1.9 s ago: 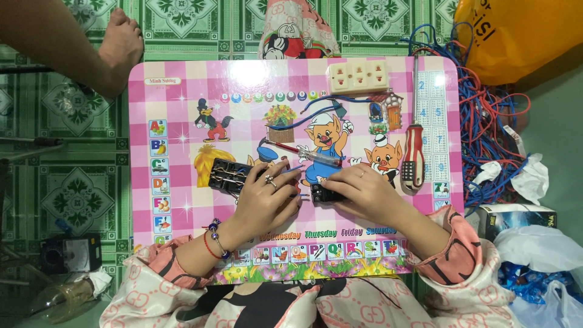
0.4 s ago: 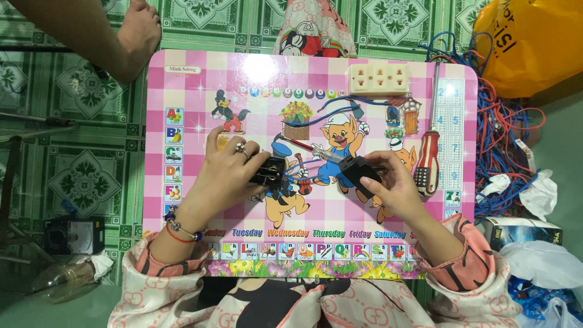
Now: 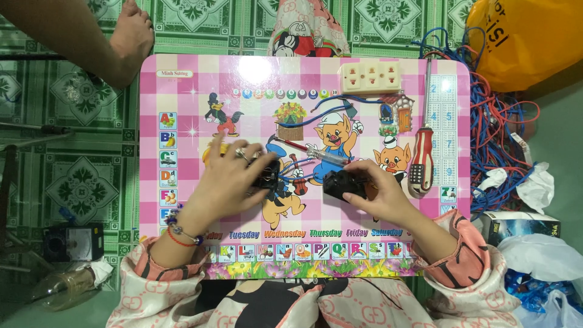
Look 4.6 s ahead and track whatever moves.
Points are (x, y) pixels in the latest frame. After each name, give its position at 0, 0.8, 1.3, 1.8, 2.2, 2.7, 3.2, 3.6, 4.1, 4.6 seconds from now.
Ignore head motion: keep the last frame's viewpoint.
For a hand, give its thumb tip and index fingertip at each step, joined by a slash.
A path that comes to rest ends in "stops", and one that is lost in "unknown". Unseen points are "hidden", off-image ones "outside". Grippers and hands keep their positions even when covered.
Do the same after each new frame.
small black circuit breaker: (344, 186) (347, 180) (340, 186) (328, 192) (314, 184) (314, 182) (323, 182) (318, 180) stops
black socket base with brass strips: (261, 172) (249, 171) (240, 161) stops
short blue wire: (312, 119) (312, 119) (312, 119) (305, 120) (307, 120) (307, 116) (364, 150) (370, 168) (372, 160) (371, 159)
left hand: (266, 190)/(272, 155) (312, 177)/(313, 176) (327, 210)/(334, 180) (326, 203)/(338, 183) (311, 193)/(324, 173) (320, 192)/(324, 170) (324, 193)/(328, 170) (323, 190)/(326, 170) stops
right hand: (347, 197)/(348, 169) (347, 190)/(344, 165) (336, 194)/(335, 170) (327, 128)/(321, 114) (326, 118)/(320, 112) (319, 119)/(314, 112) (365, 175)/(362, 162) (373, 176)/(368, 165) (383, 165)/(379, 161) (383, 163)/(379, 162)

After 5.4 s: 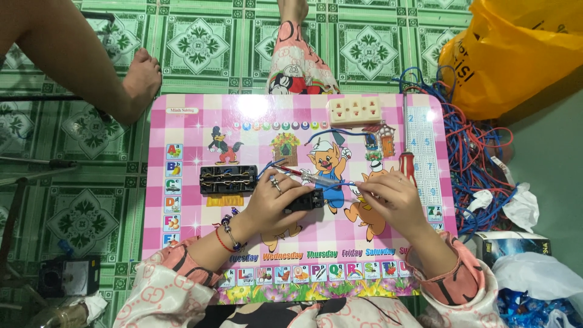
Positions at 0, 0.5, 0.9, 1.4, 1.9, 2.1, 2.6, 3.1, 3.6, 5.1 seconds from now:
small black circuit breaker: (305, 200) (304, 197) (306, 198) (307, 201) (307, 206) (308, 207) (307, 207) (309, 207) (307, 209) (307, 212)
short blue wire: (350, 184) (350, 189) (337, 189) (345, 196) (338, 199) (330, 198) (334, 201) (328, 200) (324, 204) (324, 204)
short blue wire: (339, 130) (339, 130) (339, 130) (339, 130) (339, 130) (339, 130) (339, 130) (339, 130) (321, 133) (328, 208)
left hand: (309, 211)/(309, 190) (306, 205)/(309, 184) (307, 207)/(311, 187) (309, 210)/(313, 191) (309, 212)/(316, 195) (313, 216)/(316, 196) (315, 219)/(319, 193) (311, 215)/(321, 196) (317, 223)/(322, 197) (314, 223)/(318, 198)
right hand: (360, 188)/(357, 187) (360, 197)/(351, 188) (343, 194)/(336, 186) (337, 197)/(332, 192) (332, 199)/(325, 195) (326, 201)/(324, 199) (329, 202)/(328, 198) (326, 200)/(325, 198) (324, 129)/(321, 127) (330, 205)/(327, 201)

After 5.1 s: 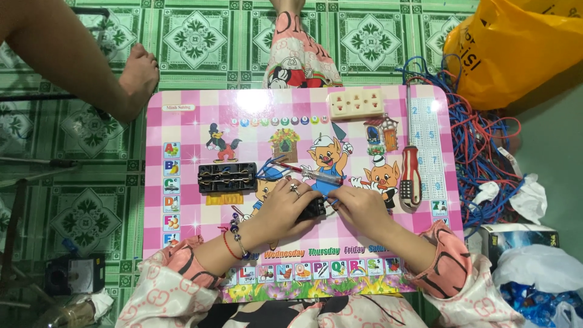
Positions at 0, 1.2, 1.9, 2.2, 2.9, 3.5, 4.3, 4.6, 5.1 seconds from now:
short blue wire: (328, 200) (328, 200) (328, 200) (328, 200) (328, 200) (335, 197) (337, 199) (329, 198) (349, 209)
short blue wire: (332, 204) (331, 209) (330, 209) (328, 210) (327, 210) (353, 225) stops
clear tester screwdriver with red cap: (310, 174) (310, 174) (310, 174) (310, 174) (310, 174) (310, 174) (310, 174) (310, 174) (338, 170)
right hand: (334, 201)/(331, 197) (333, 203)/(333, 206) (335, 208)/(336, 206) (330, 211)/(331, 212) (332, 210)/(333, 211) (340, 198)/(341, 195) (339, 201)/(342, 197) (333, 202)/(335, 201) (354, 178)/(354, 166)

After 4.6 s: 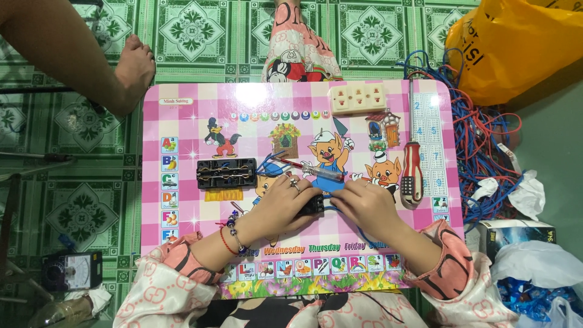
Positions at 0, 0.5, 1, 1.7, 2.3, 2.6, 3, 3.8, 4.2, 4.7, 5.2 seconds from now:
short blue wire: (330, 194) (351, 205) (351, 205) (331, 196) (332, 198) (351, 202) hidden hidden hidden hidden hidden
clear tester screwdriver with red cap: (310, 169) (340, 165) (355, 193) (380, 197) (386, 203) (378, 196) (340, 193) (345, 195) (343, 195) (339, 194) (332, 197)
right hand: (333, 197)/(335, 196) (354, 173)/(355, 161) (353, 193)/(349, 172) (341, 201)/(336, 194) (334, 209)/(335, 201) (358, 204)/(357, 187) (324, 192)/(335, 189) (330, 193)/(341, 191) (327, 193)/(339, 193) (331, 192)/(337, 187) (328, 200)/(332, 196)

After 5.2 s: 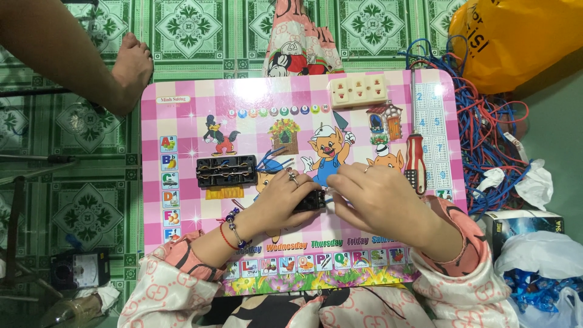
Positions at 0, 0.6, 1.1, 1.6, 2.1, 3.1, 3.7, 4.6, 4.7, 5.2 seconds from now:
left hand: (317, 212)/(320, 189) (318, 211)/(320, 188) (326, 203)/(331, 190) (328, 194)/(328, 189) (316, 215)/(318, 187) stops
right hand: (329, 194)/(332, 190) (327, 195)/(330, 186) (331, 192)/(321, 189) (328, 198)/(317, 197) (325, 195)/(316, 191) (331, 193)/(325, 190) (329, 198)/(333, 195) (323, 199)/(333, 199) (330, 194)/(339, 196) (325, 203)/(332, 202)

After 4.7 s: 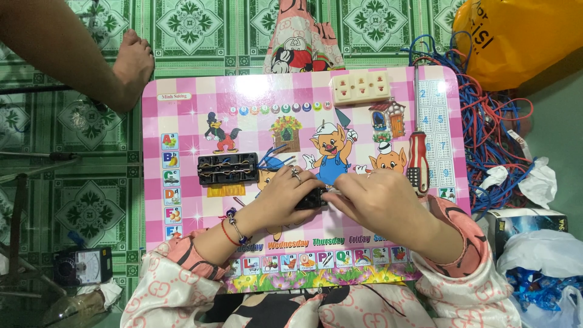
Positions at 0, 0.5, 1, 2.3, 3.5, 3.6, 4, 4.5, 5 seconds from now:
right hand: (332, 192)/(342, 193) (327, 201)/(334, 200) (323, 205)/(328, 201) (330, 191)/(327, 194) (325, 193)/(331, 188) (330, 192)/(333, 190) (330, 192)/(332, 189) (327, 194)/(331, 193) (335, 195)/(338, 190)

